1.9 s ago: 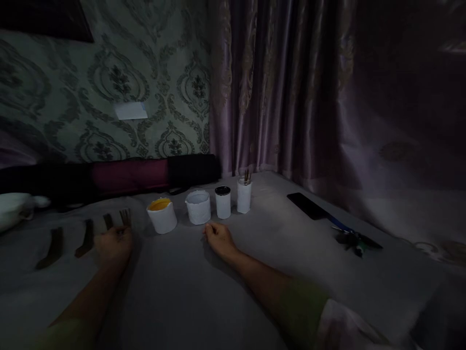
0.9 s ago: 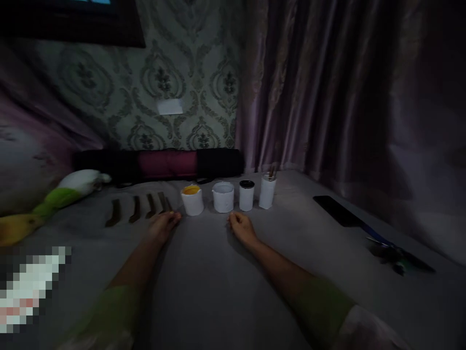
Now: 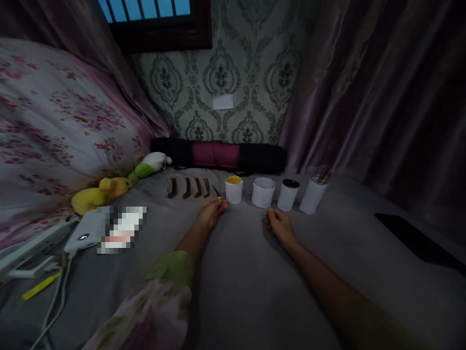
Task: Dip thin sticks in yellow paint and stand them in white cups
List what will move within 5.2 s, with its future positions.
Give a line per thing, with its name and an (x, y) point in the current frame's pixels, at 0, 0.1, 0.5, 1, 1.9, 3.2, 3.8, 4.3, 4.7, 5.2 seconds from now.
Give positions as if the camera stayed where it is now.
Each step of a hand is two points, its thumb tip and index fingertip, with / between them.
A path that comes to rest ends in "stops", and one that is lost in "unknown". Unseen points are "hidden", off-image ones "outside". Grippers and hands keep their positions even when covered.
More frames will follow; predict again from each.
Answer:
thin wooden stick: (216, 193) (217, 193) (216, 189) (218, 185) (235, 182) (266, 203) (267, 209) stops
left hand: (222, 201)/(224, 199) (223, 200)/(224, 198) (224, 200)/(224, 198) (226, 199)/(226, 196) (233, 203)/(235, 198) (240, 214)/(246, 209) (242, 216)/(247, 212) (243, 211)/(247, 208) (245, 207)/(247, 210) (246, 209)/(247, 212)
right hand: (269, 208)/(265, 217) (269, 208)/(265, 216) (269, 208)/(265, 216) (269, 208)/(265, 217) (268, 209)/(263, 214) (260, 213)/(261, 209) (265, 209)/(263, 209) (269, 207)/(268, 210) stops

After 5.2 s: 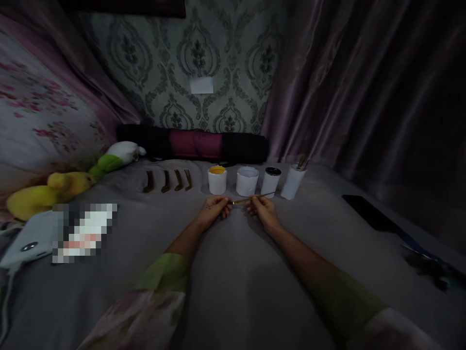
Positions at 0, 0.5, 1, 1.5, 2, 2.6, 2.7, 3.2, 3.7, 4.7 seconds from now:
thin wooden stick: (252, 198) (251, 198) (249, 200) (248, 199) (248, 199) (252, 201) (256, 205) (303, 182) (335, 148) (323, 151)
left hand: (230, 198)/(232, 201) (230, 200)/(232, 202) (229, 199)/(230, 201) (228, 199)/(229, 201) (227, 198)/(228, 200) (226, 198)/(226, 199) (225, 198)/(226, 198) (221, 198)/(224, 196) (218, 197)/(221, 194) (217, 197)/(220, 194)
right hand: (252, 195)/(250, 198) (251, 196)/(249, 197) (258, 193)/(255, 197) (274, 191)/(267, 193) (274, 191)/(269, 193) (280, 191)/(276, 194) (286, 194)/(282, 197) (341, 174)/(336, 175) (387, 122)/(375, 127) (348, 128)/(338, 135)

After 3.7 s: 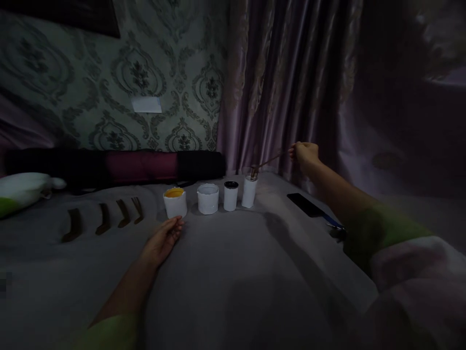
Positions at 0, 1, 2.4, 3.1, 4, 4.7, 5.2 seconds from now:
thin wooden stick: (272, 159) (265, 162) (256, 172) stops
right hand: (297, 140)/(292, 144) (277, 144)/(272, 150) (259, 161)/(257, 167) (258, 164)/(256, 168) (256, 167)/(255, 172) (257, 164)/(257, 172) (259, 164)/(259, 171)

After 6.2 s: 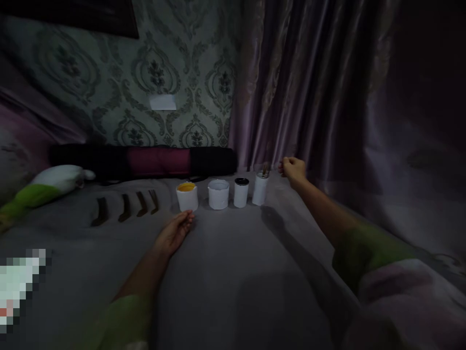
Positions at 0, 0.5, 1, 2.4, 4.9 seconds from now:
left hand: (187, 215)/(191, 212) (188, 215)/(190, 211) (188, 216)/(190, 211) (166, 211)/(170, 210) (161, 209)/(157, 210)
right hand: (284, 159)/(280, 163) (262, 178)/(259, 183) (231, 200)/(230, 207) (229, 206)/(226, 214) (228, 207)/(225, 216)

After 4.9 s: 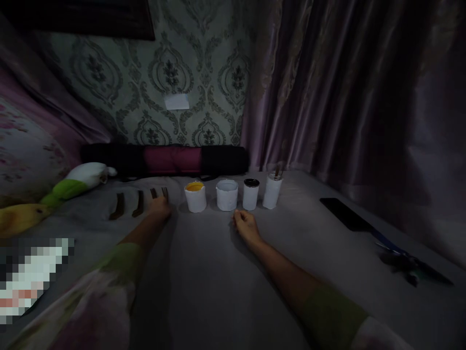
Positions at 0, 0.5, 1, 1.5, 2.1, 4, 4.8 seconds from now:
thin wooden stick: (167, 194) (167, 194) (167, 194) (167, 194) (167, 194) hidden (177, 202)

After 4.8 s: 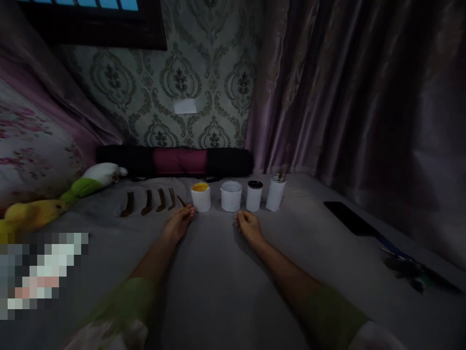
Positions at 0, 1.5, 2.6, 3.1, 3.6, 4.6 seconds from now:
thin wooden stick: (183, 202) (188, 192) (220, 192) (229, 202) (235, 207) (234, 215)
left hand: (190, 212)/(190, 207) (198, 209)/(199, 204) (206, 219)/(213, 211) (209, 222)/(218, 213) (211, 223)/(219, 216) (212, 221)/(219, 217)
right hand: (239, 211)/(235, 220) (238, 211)/(235, 220) (235, 214)/(232, 216) (234, 213)/(231, 214) (230, 216)/(231, 212) (232, 212)/(232, 214)

